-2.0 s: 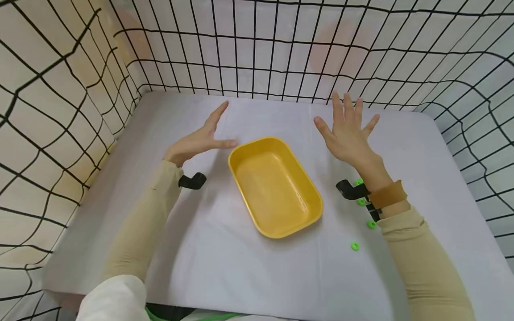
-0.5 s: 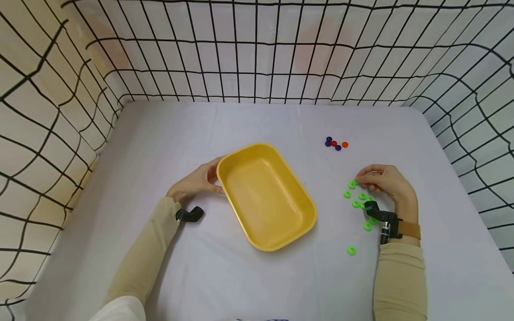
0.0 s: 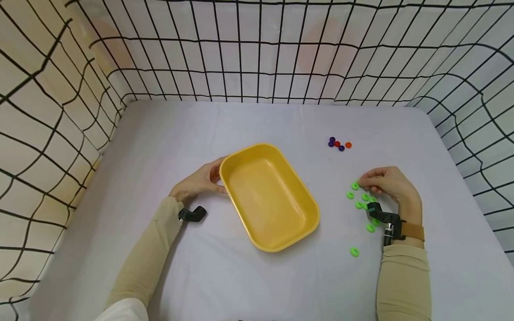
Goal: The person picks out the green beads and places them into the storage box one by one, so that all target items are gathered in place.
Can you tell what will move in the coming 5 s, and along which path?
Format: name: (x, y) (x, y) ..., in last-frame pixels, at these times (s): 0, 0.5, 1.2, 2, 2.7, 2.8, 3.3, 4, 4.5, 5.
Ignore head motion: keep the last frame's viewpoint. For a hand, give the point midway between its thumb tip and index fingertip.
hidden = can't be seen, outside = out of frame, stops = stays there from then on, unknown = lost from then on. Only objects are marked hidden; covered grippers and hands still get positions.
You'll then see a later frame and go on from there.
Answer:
green ring bead: (359, 183) (359, 170) hidden hidden (233, 183) stops
right hand: (362, 181) (363, 169) (266, 151) (234, 181) (233, 176) (236, 171) (355, 149) (378, 198) stops

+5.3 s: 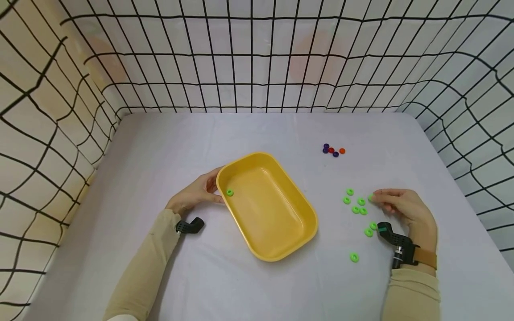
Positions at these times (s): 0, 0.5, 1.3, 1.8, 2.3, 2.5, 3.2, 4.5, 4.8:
green ring bead: (370, 198) (321, 152) (269, 175) (241, 187) stops
right hand: (374, 194) (325, 152) (247, 183) (245, 185) (244, 183) (244, 182) (317, 152) (371, 217) (369, 222)

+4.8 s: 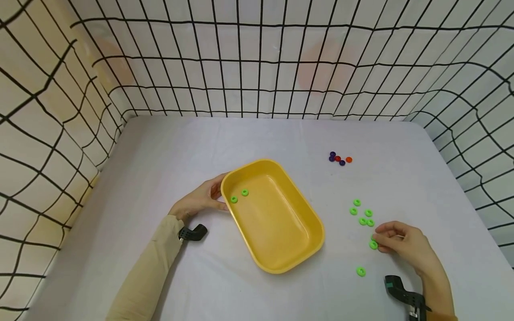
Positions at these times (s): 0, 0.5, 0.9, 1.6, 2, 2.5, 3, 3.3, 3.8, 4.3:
right hand: (376, 233) (369, 229) (368, 216) (319, 159) (256, 168) (255, 186) (254, 188) (254, 189) (254, 187) (274, 161)

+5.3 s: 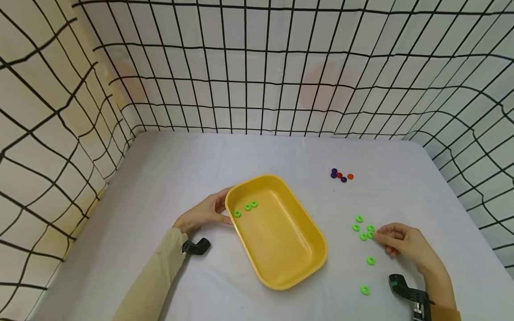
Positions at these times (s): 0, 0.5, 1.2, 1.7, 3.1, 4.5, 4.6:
green ring bead: (370, 235) (369, 235) (371, 233) (372, 232) hidden (248, 222) (247, 222)
right hand: (378, 234) (372, 233) (371, 236) (374, 229) (257, 214) (253, 219) (252, 220)

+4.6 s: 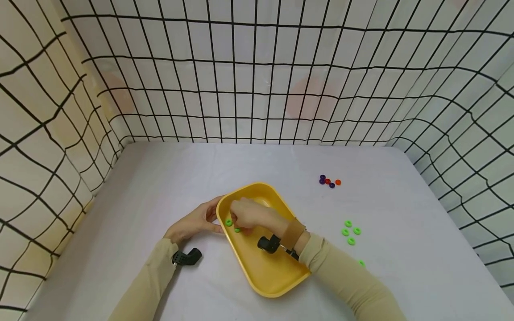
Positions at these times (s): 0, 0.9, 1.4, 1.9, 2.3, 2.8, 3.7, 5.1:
green ring bead: (357, 231) (357, 231) (357, 231) (357, 231) (351, 230) (348, 226) (351, 209) (252, 216)
right hand: (242, 226) (339, 192) (360, 217) (360, 231) (354, 229) (350, 226) (354, 206) (255, 214)

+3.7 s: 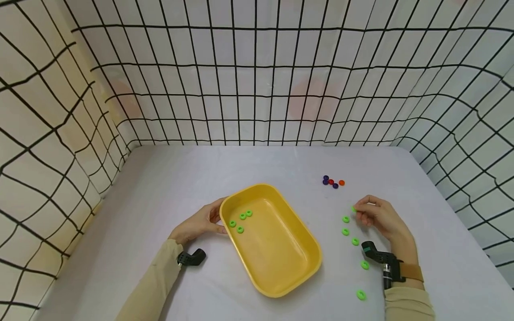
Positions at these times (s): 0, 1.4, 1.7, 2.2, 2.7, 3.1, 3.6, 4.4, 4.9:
green ring bead: (354, 210) (255, 217) stops
right hand: (357, 206) (258, 215) (260, 218) (262, 197) (318, 180) (348, 208) (346, 224) (338, 216) (337, 216)

